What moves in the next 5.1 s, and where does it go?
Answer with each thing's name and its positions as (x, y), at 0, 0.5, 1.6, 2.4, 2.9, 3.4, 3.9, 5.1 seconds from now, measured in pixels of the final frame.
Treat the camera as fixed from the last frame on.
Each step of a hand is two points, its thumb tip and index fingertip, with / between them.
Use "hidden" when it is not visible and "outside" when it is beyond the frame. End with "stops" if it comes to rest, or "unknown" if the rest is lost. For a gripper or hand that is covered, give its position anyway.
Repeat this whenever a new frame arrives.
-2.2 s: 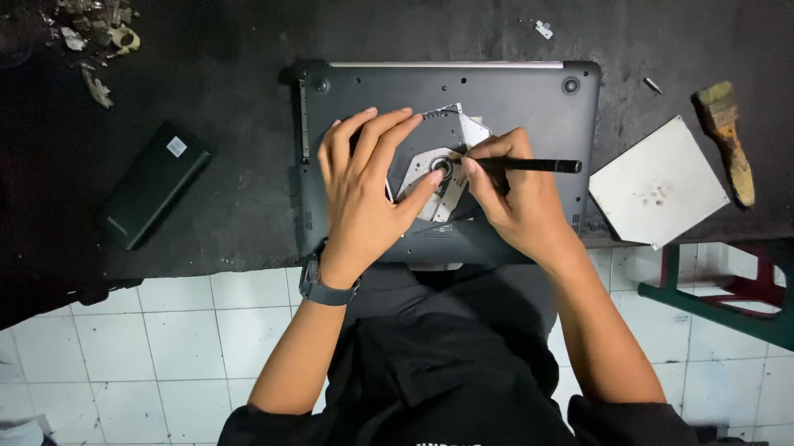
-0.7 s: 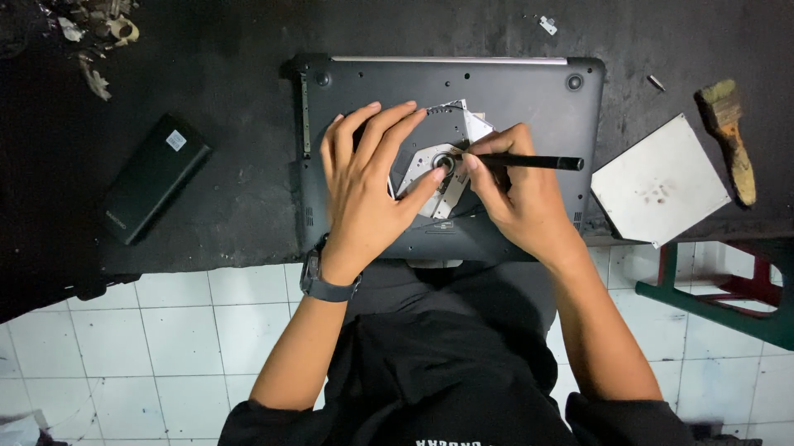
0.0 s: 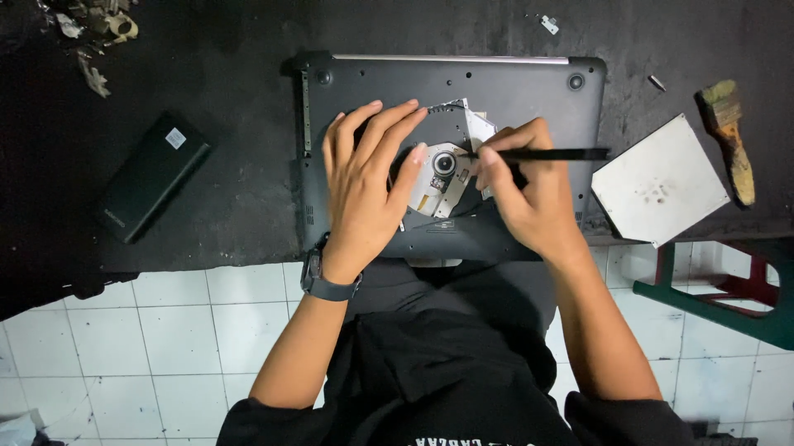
black precision screwdriver: (541, 154) (527, 158) (525, 158) (542, 150) (548, 144) (560, 148) (619, 177) (470, 286)
thin dark metal screwdriver bit: (464, 155) (460, 156) (458, 156) (463, 165) (465, 156) (474, 156) (533, 233) (528, 292)
left hand: (424, 150)/(426, 113) (444, 167)/(427, 114) (445, 171)/(428, 114) (421, 149)/(428, 113) (461, 216)/(445, 150) (464, 213)/(459, 150) (459, 206)/(425, 176) (473, 299)/(463, 292)
right hand: (487, 150)/(489, 150) (474, 155)/(481, 154) (468, 158)/(475, 154) (488, 151)/(489, 158) (492, 145)/(502, 151) (505, 144)/(514, 152) (582, 183)/(574, 201) (541, 304)/(547, 293)

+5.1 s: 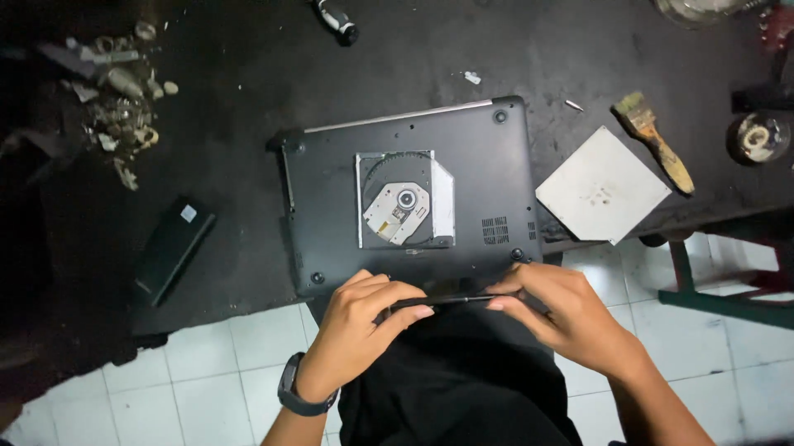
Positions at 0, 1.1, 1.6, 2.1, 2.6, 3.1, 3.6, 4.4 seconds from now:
black precision screwdriver: (428, 301) (372, 322) (399, 296) (421, 303) (421, 306) (422, 315) (487, 225) (437, 155)
silver screwdriver bit: (574, 105) (567, 106) (495, 216) (457, 275) (459, 279) hidden hidden hidden
thin dark metal screwdriver bit: (480, 299) (550, 146) stops
left hand: (429, 310)/(423, 307) (369, 335)/(380, 328) (386, 313)/(397, 304) (402, 322)/(412, 313) (404, 325)/(422, 310) (398, 324)/(409, 334) (380, 243)/(343, 209) (402, 220)/(366, 168)
right hand: (493, 307)/(499, 298) (566, 113)/(572, 106) (504, 227)/(495, 212) (474, 273)/(473, 261) (516, 254)/(475, 279) (470, 299)/(446, 287) (459, 247)/(469, 242) (405, 177)/(413, 173)

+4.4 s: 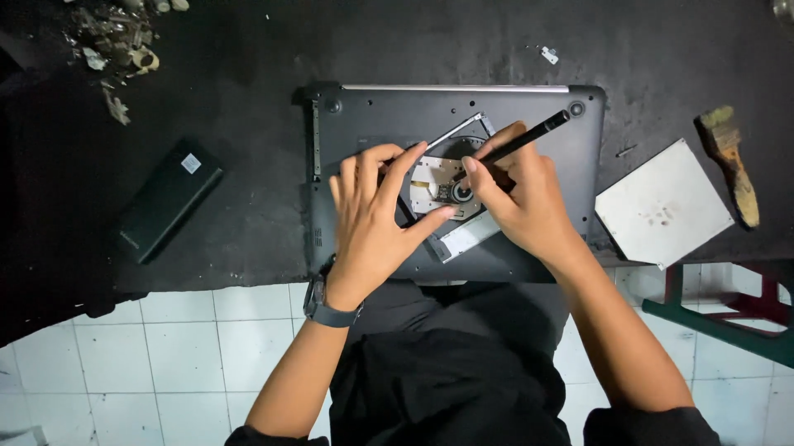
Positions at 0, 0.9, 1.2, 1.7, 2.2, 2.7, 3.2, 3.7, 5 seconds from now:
black precision screwdriver: (515, 144) (510, 145) (507, 148) (534, 154) (513, 158) (511, 156) (521, 154) (515, 160) (513, 179)
left hand: (455, 211)/(425, 143) (454, 212)/(427, 179) (455, 210)/(432, 197) stops
right hand: (470, 163)/(478, 159) (463, 162)/(471, 158) (461, 169)/(471, 165) (482, 161)/(491, 161) (466, 171)/(476, 169) (465, 170)/(475, 168) (469, 166)/(479, 166) (465, 170)/(480, 167) (466, 178)/(480, 171)

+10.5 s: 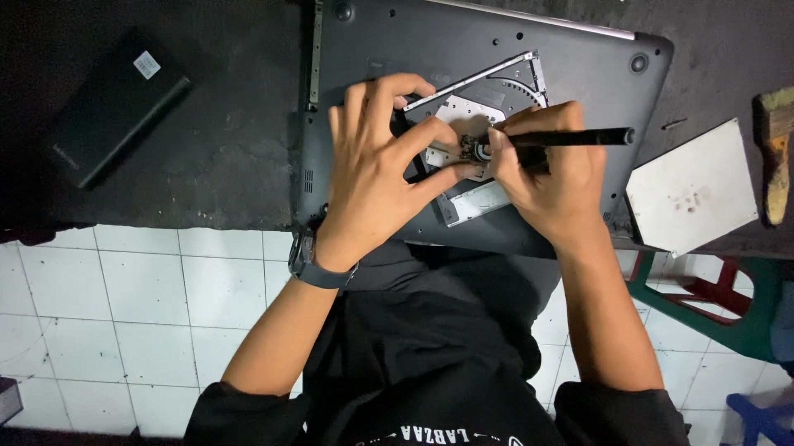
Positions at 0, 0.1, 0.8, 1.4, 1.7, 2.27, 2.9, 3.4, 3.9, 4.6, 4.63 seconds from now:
black precision screwdriver: (561, 138) (563, 137) (559, 145) (632, 188) (597, 204) (668, 212) (647, 162) (623, 165) stops
open laptop optical drive: (476, 140) (477, 141) (477, 140) (490, 147) (507, 151) (517, 149) (514, 139) (513, 135) (508, 138) stops
left hand: (480, 165)/(448, 150) (478, 166)/(447, 149) (478, 163)/(446, 149) (476, 206)/(445, 138) (481, 234)/(463, 167) (483, 251)/(483, 169) (533, 121)/(544, 91) (532, 116)/(539, 89) (532, 127)/(540, 101) stops
right hand: (499, 129)/(520, 127) (499, 129)/(520, 125) (498, 133)/(523, 128) (586, 149)/(604, 148) (571, 180)/(578, 176) (632, 174)/(646, 176) (600, 140)/(604, 150) (571, 151)/(583, 150) (569, 156)/(588, 159) stops

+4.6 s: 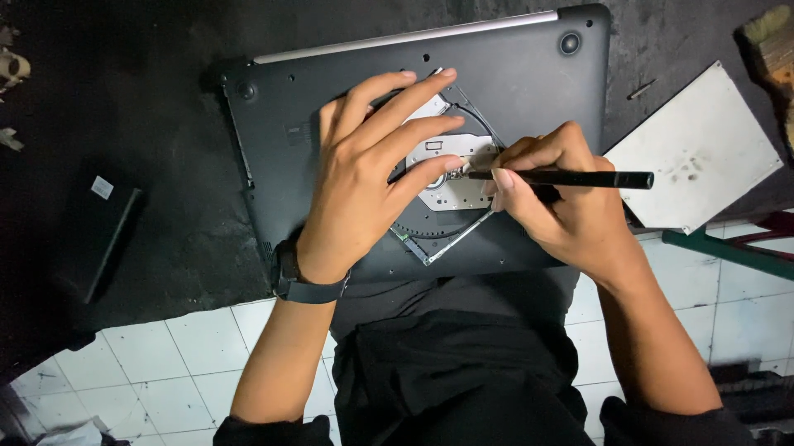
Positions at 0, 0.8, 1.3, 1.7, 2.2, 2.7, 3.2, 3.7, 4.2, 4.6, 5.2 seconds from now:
black precision screwdriver: (562, 177) (564, 178) (556, 182) (550, 185) (540, 188) (538, 185) (544, 184) (534, 188) (536, 180) (545, 177) (543, 175)
right hand: (501, 176)/(522, 171) (501, 175)/(526, 171) (495, 179)/(515, 168) (491, 179)/(517, 168) (486, 181)/(510, 173) (488, 177)/(510, 167) (488, 175)/(513, 167) (482, 178)/(509, 174) (478, 174)/(505, 167) (485, 172)/(512, 164) (484, 171)/(511, 165)

